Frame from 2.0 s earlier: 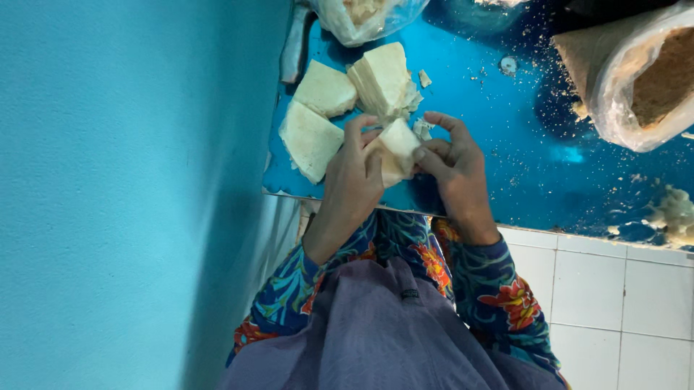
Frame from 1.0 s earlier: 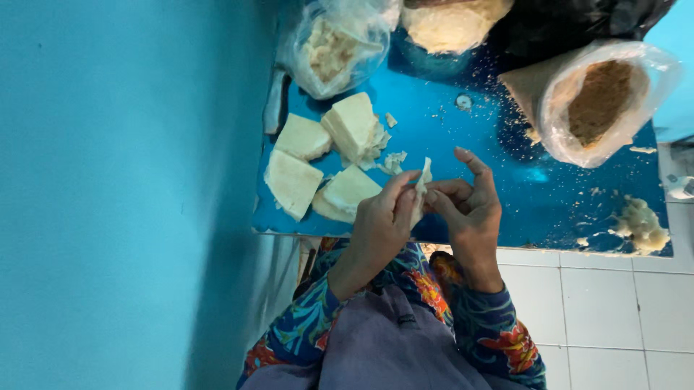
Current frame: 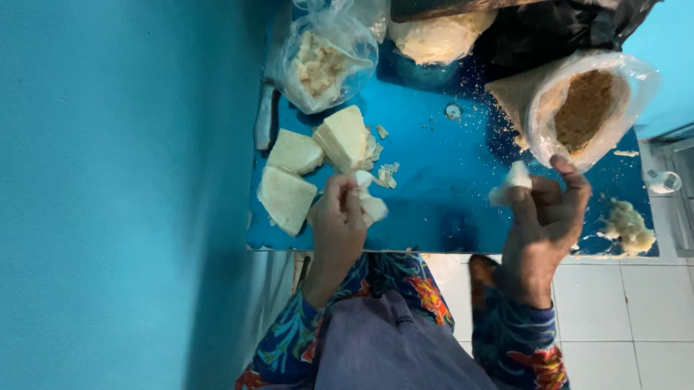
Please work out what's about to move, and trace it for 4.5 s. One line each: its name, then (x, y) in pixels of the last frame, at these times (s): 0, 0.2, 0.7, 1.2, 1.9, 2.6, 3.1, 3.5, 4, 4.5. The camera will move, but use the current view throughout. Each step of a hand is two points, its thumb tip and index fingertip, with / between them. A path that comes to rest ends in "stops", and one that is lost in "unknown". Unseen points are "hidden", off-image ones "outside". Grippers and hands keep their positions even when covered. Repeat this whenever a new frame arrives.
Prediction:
thin pale pastry wrapper sheet: (514, 182) (428, 214) (433, 224) (433, 224) (417, 224) (415, 224) (414, 225) (419, 223) (421, 226) (431, 205)
thin pale pastry wrapper sheet: (369, 199) (363, 201) (345, 199) stops
left hand: (354, 190)/(355, 188) (353, 192)/(351, 180) (415, 245)/(417, 237) (405, 252)/(410, 242) (407, 248)/(405, 235) (410, 248)/(408, 237) (407, 246)/(407, 232) (410, 247)/(409, 231) (412, 249)/(412, 236) (420, 218)/(415, 216)
right hand: (510, 191)/(541, 166) (437, 226)/(440, 192) (611, 278)/(599, 240) (614, 271)/(584, 247) (439, 231)/(435, 190) (432, 219)/(433, 172) (430, 226)/(440, 177) (435, 228)/(443, 170) (434, 225)/(443, 169) (448, 207)/(477, 150)

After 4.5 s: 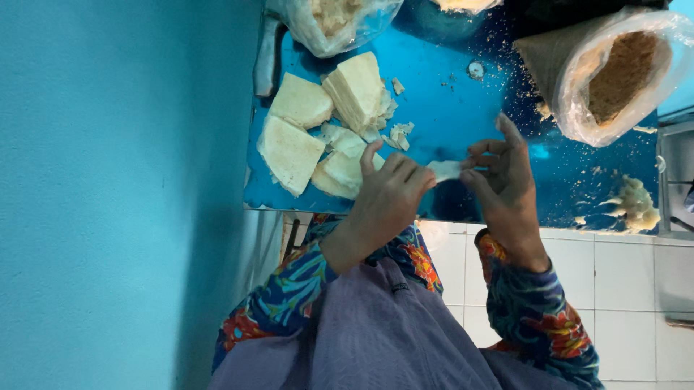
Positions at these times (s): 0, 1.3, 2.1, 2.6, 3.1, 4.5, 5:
thin pale pastry wrapper sheet: (446, 171) (434, 191) stops
left hand: (432, 184)/(427, 181) (415, 204)/(418, 201) (410, 211)/(415, 200) (405, 214)/(414, 203) (405, 210)/(414, 202) (408, 210)/(411, 205) (418, 215)/(426, 199)
right hand: (461, 174)/(501, 114) (494, 188)/(459, 160) (461, 188)/(425, 172) (524, 184)/(479, 171) (577, 87)/(630, 38) (471, 202)/(459, 170) (462, 198)/(472, 153)

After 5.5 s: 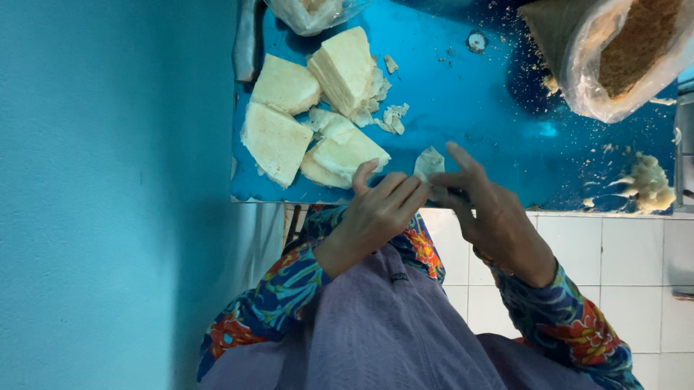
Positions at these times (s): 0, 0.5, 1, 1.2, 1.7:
left hand: (416, 197)/(425, 185) (420, 189)/(424, 178) (424, 169)/(416, 169) (417, 180)/(418, 177) (414, 172)/(419, 164)
right hand: (442, 199)/(450, 148) (443, 178)/(439, 132) (440, 174)/(438, 107) (447, 176)/(442, 131) (442, 171)/(436, 115)

